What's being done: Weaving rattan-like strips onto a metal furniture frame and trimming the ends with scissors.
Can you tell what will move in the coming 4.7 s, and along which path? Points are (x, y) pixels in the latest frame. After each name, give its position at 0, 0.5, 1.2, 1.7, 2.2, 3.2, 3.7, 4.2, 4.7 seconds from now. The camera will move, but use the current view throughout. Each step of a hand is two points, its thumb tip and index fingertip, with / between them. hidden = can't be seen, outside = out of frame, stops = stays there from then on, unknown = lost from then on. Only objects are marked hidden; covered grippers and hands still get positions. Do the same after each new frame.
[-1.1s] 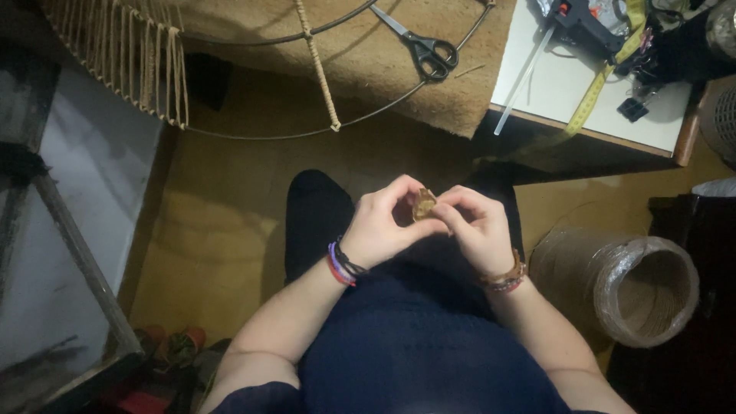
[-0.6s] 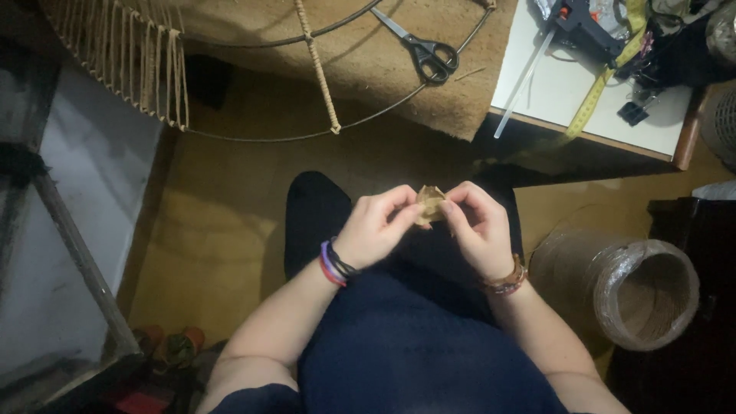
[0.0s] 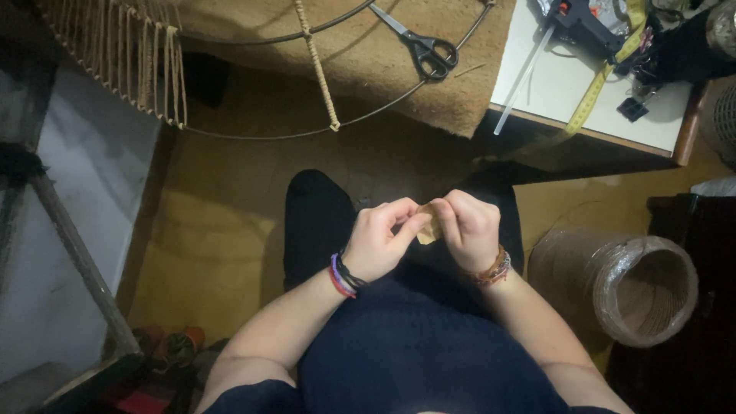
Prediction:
small piece of brown paper: (428, 225) (427, 230) (427, 223) (426, 213) (425, 235) (422, 217) (428, 207) (428, 233) (418, 224)
left hand: (426, 215)/(422, 228) (425, 222)/(421, 223) (423, 217)/(412, 226) (445, 231)/(434, 244) (432, 239)/(430, 226) (439, 231)/(422, 258) (447, 228)/(445, 241) (433, 224)/(424, 243) (409, 210)/(400, 221)
right hand: (438, 196)/(442, 225) (422, 204)/(429, 211) (425, 194)/(430, 208) (431, 196)/(439, 209) (420, 210)/(429, 217) (424, 194)/(431, 207) (433, 187)/(438, 198) (423, 200)/(429, 210) (401, 191)/(409, 200)

